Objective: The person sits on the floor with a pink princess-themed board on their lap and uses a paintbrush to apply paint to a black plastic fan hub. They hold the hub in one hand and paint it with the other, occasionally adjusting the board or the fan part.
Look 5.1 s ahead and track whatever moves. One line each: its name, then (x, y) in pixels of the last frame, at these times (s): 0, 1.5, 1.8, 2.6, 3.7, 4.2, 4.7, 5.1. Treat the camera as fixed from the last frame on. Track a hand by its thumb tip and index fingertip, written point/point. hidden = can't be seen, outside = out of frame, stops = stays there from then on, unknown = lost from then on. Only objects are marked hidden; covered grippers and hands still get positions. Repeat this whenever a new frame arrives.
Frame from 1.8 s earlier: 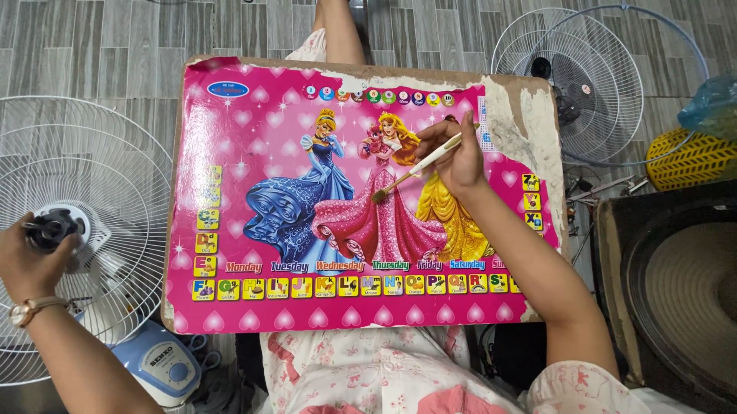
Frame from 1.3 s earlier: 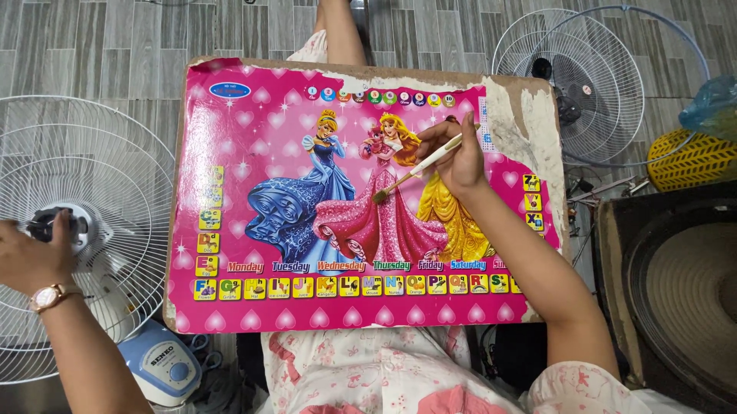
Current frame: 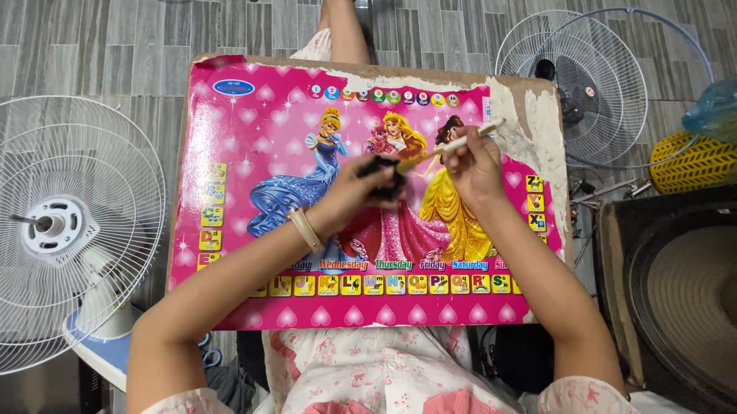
black plastic fan hub nut: (381, 179) (378, 220) (381, 222) (380, 221) (377, 221) (377, 220) (373, 222) (379, 228)
white and gold brush: (449, 147) (436, 171) (439, 167) (448, 171) hidden hidden hidden (477, 153)
left hand: (390, 173)/(390, 159) (371, 184)/(407, 200) (371, 185)/(408, 204) (377, 187)/(406, 202) (369, 184)/(405, 204) (369, 185)/(406, 204) (366, 185)/(403, 205) (368, 193)/(407, 210)
right hand: (475, 129)/(461, 135) (439, 153)/(427, 173) (440, 153)/(426, 172) (444, 163)/(434, 178) unknown

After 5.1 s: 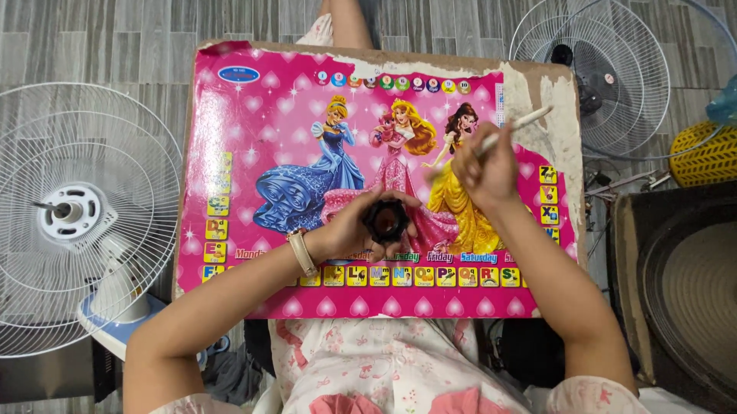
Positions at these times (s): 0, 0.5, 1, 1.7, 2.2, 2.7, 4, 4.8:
black plastic fan hub nut: (386, 220) (382, 224) (378, 230) (380, 226) (383, 215) (383, 228) (380, 235) (382, 216)
white and gold brush: (488, 141) (453, 159) (436, 182) (448, 169) (442, 172) (445, 182) (458, 177) (449, 176)
left hand: (374, 184)/(414, 201) (382, 184)/(401, 219) (384, 200)/(396, 226) (386, 195)/(393, 214) (387, 182)/(404, 209) (379, 179)/(398, 238) (386, 189)/(413, 218) (380, 174)/(411, 205)
right hand: (504, 124)/(478, 156) (448, 153)/(436, 171) (420, 188)/(416, 203) (432, 173)/(426, 189) (429, 174)/(423, 188) (433, 184)/(429, 197) (450, 176)/(439, 193) (438, 175)/(428, 188)

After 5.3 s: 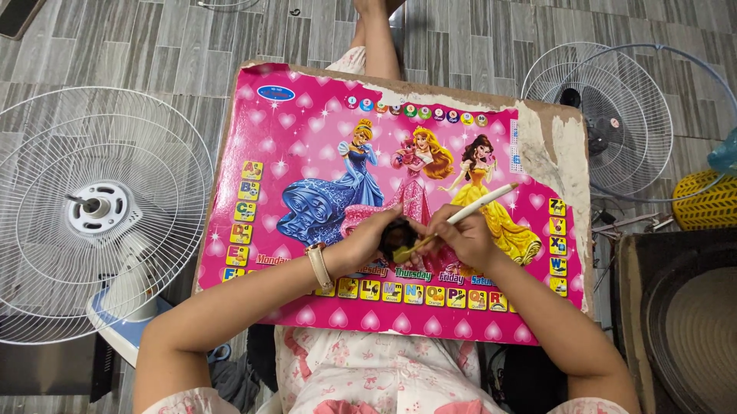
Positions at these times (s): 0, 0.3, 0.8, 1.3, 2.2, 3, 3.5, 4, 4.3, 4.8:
white and gold brush: (455, 220) (462, 212) (454, 220) (455, 215) (489, 185) (464, 201) (476, 193) (455, 208) (458, 206) (476, 208)
left hand: (414, 205)/(420, 217) (413, 206)/(422, 222) (414, 203)/(420, 214) (412, 201)/(421, 214) (389, 199)/(421, 202) (391, 194)/(419, 230) (392, 195)/(415, 229) (393, 193)/(417, 228) (389, 195)/(414, 229) (395, 199)/(416, 239)
right hand: (438, 219)/(432, 231) (446, 211)/(438, 223) (433, 222)/(430, 232) (436, 218)/(431, 230) (475, 182)/(463, 185) (450, 203)/(438, 214) (458, 196)/(445, 205) (443, 211)/(435, 220) (446, 208)/(436, 217) (451, 218)/(443, 225)

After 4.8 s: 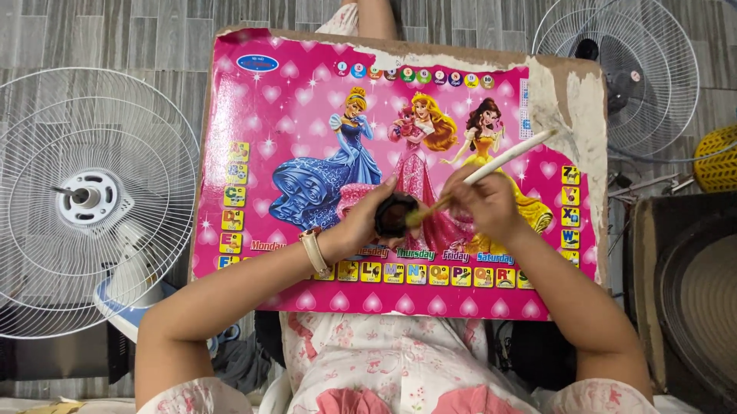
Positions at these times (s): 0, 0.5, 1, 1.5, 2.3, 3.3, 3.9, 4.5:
black plastic fan hub nut: (396, 216) (395, 214) (402, 213) (399, 212) (402, 219) (395, 205) (386, 197) (383, 195)
white and gold brush: (481, 174) (514, 158) (486, 172) (496, 166) (496, 176) (480, 176) (463, 188) (440, 209)
left hand: (392, 169)/(417, 210) (383, 174)/(422, 207) (390, 174)/(428, 204) (393, 167)/(414, 212) (403, 174)/(415, 216) (385, 180)/(410, 173) (374, 174)/(413, 160) (368, 171)/(395, 169)
right hand: (454, 186)/(445, 193) (486, 164)/(477, 166) (467, 178)/(455, 188) (475, 169)/(460, 180) (475, 180)/(461, 192) (479, 174)/(462, 164) (452, 191)/(441, 181) (442, 203)/(429, 203)

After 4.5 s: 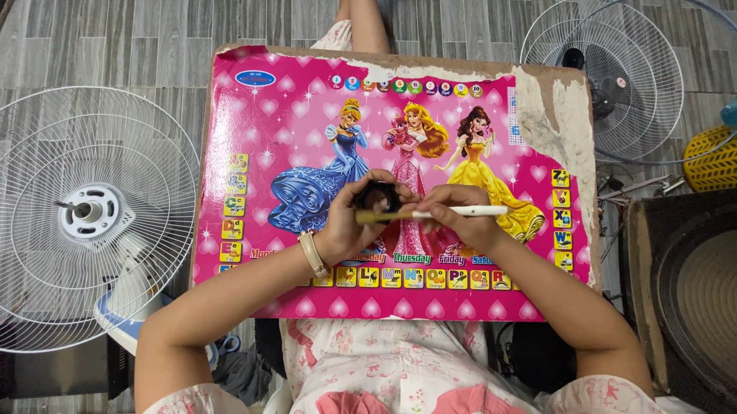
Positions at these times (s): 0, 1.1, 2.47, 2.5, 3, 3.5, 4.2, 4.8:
black plastic fan hub nut: (378, 201) (381, 208) (385, 212) (383, 210) (379, 206) (376, 203) (393, 211) (381, 209)
white and gold brush: (433, 213) (447, 213) (450, 214) (450, 213) (441, 200) (443, 205) (482, 159) (461, 174)
left hand: (362, 178)/(389, 175) (372, 183)/(404, 183) (379, 185)/(410, 193) (376, 184)/(408, 191) (369, 180)/(401, 182) (362, 174)/(393, 181) (382, 192)/(409, 180) (387, 183)/(396, 191)
right hand: (434, 207)/(422, 207) (452, 192)/(432, 214) (440, 204)/(435, 219) (440, 206)/(438, 214) (444, 192)/(436, 196) (448, 196)/(440, 201) (514, 143)/(496, 145) (491, 153)/(472, 162)

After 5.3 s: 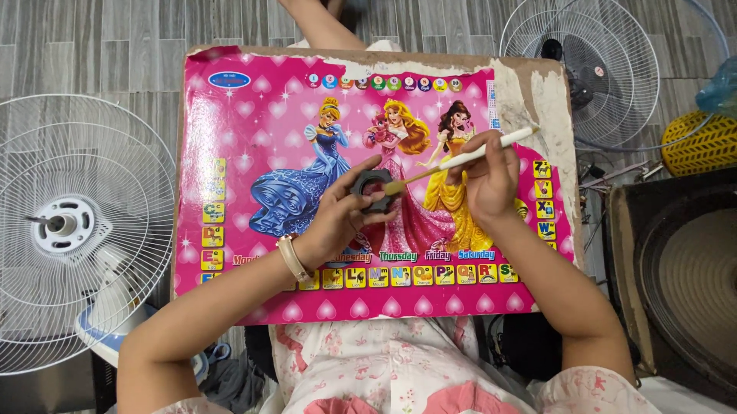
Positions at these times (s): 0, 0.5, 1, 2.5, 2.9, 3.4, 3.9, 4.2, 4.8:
black plastic fan hub nut: (374, 192) (383, 207) (383, 207) (387, 204) (386, 203) (384, 199) (385, 201) (387, 203) (377, 198)
white and gold brush: (461, 159) (447, 181) (436, 170) (444, 159) (451, 158) (462, 160) (447, 159) (442, 177) (464, 143)
left hand: (370, 200)/(375, 158) (398, 237)/(393, 168) (402, 234)/(398, 182) (398, 234)/(401, 180) (397, 230)/(400, 178) (398, 229)/(397, 175) (400, 231)/(397, 176) (400, 230)/(399, 178) (359, 183)/(393, 194)
right hand: (498, 138)/(472, 148) (478, 153)/(457, 169) (462, 153)/(442, 165) (476, 136)/(454, 148) (480, 132)/(459, 146) (487, 129)/(469, 147) (474, 139)/(457, 155) (462, 147)/(444, 164) (496, 119)/(478, 134)

